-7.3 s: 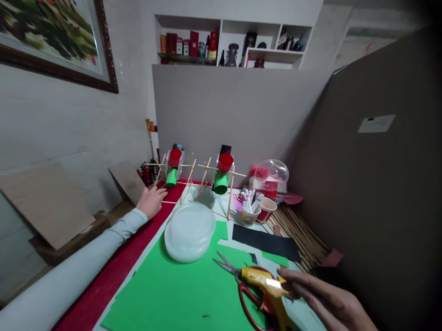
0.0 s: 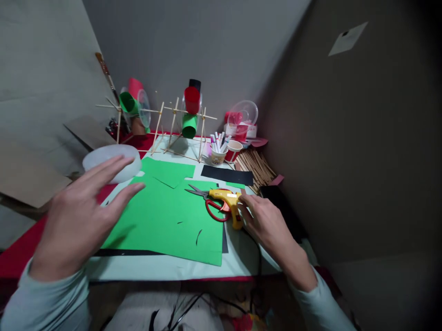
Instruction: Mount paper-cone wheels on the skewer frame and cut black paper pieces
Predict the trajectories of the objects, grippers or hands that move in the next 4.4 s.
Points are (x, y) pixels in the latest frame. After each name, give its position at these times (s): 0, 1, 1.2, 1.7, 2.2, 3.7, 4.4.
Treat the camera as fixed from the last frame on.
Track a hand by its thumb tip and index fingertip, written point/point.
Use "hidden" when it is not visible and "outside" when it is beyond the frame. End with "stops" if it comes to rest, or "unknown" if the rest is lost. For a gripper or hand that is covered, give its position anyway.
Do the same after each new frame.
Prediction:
green paper strip: (171, 172) (174, 176) (173, 176) (176, 142) (160, 179) (160, 222) (160, 222)
green paper strip: (152, 184) (152, 184) (152, 184) (152, 184) hidden (152, 173) (166, 146)
left hand: (137, 186)/(132, 156) (172, 175)/(175, 165) (177, 171)/(175, 163) (183, 133)/(179, 132) (171, 158)/(177, 153) (167, 206)/(174, 204) (169, 205)/(178, 201)
right hand: (240, 205)/(237, 205) (234, 194)/(229, 195) (241, 191)/(234, 195) (240, 193)/(235, 195) (233, 191)/(223, 189) (171, 179)/(180, 173) (208, 149)/(211, 143)

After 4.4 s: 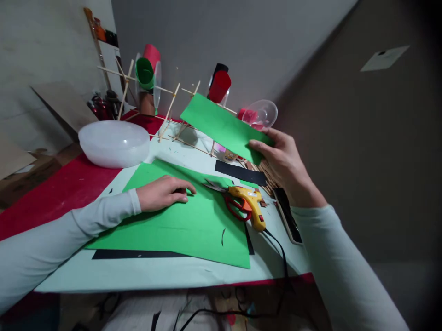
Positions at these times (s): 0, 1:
green paper strip: (224, 127) (197, 198)
left hand: (189, 198)/(196, 196) (163, 186)/(166, 186)
right hand: (248, 141)/(249, 135) (213, 208)/(211, 203)

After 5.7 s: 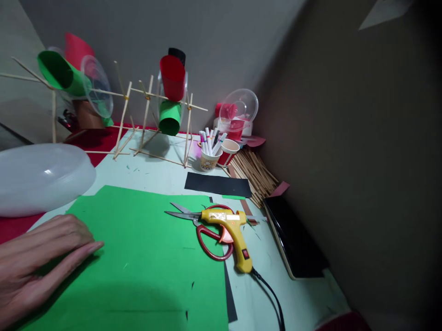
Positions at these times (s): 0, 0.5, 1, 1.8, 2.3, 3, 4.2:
yellow hot glue gun: (231, 223) (221, 215) (215, 211) (231, 195) (235, 202) (241, 210) (241, 210)
red-handled scissors: (202, 225) (202, 225) (202, 225) hidden hidden (146, 248) (168, 239)

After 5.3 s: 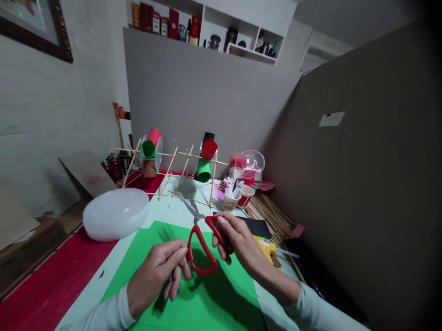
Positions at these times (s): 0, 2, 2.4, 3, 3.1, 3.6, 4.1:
red-handled scissors: (202, 234) (192, 215) stops

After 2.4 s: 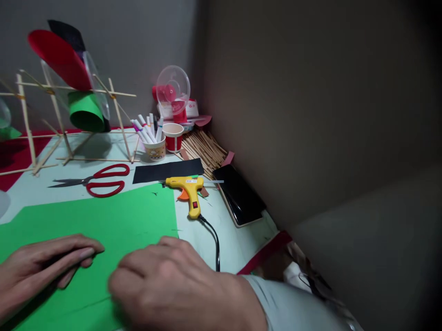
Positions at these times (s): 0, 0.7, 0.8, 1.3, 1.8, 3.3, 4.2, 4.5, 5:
black smartphone: (238, 193) (238, 193) (238, 193) (237, 193) (236, 191) (244, 195) (243, 204) stops
smartphone in a white case: hidden hidden hidden hidden (239, 216) (251, 233) (196, 233) (178, 230) (172, 227)
right hand: (127, 310)/(122, 300) (245, 224)/(271, 199) (243, 222)/(273, 196) (239, 221)/(264, 195) (242, 218)/(257, 195) (259, 226)/(258, 208) (221, 231)/(217, 198) (212, 223)/(202, 198) (197, 231)/(201, 201)

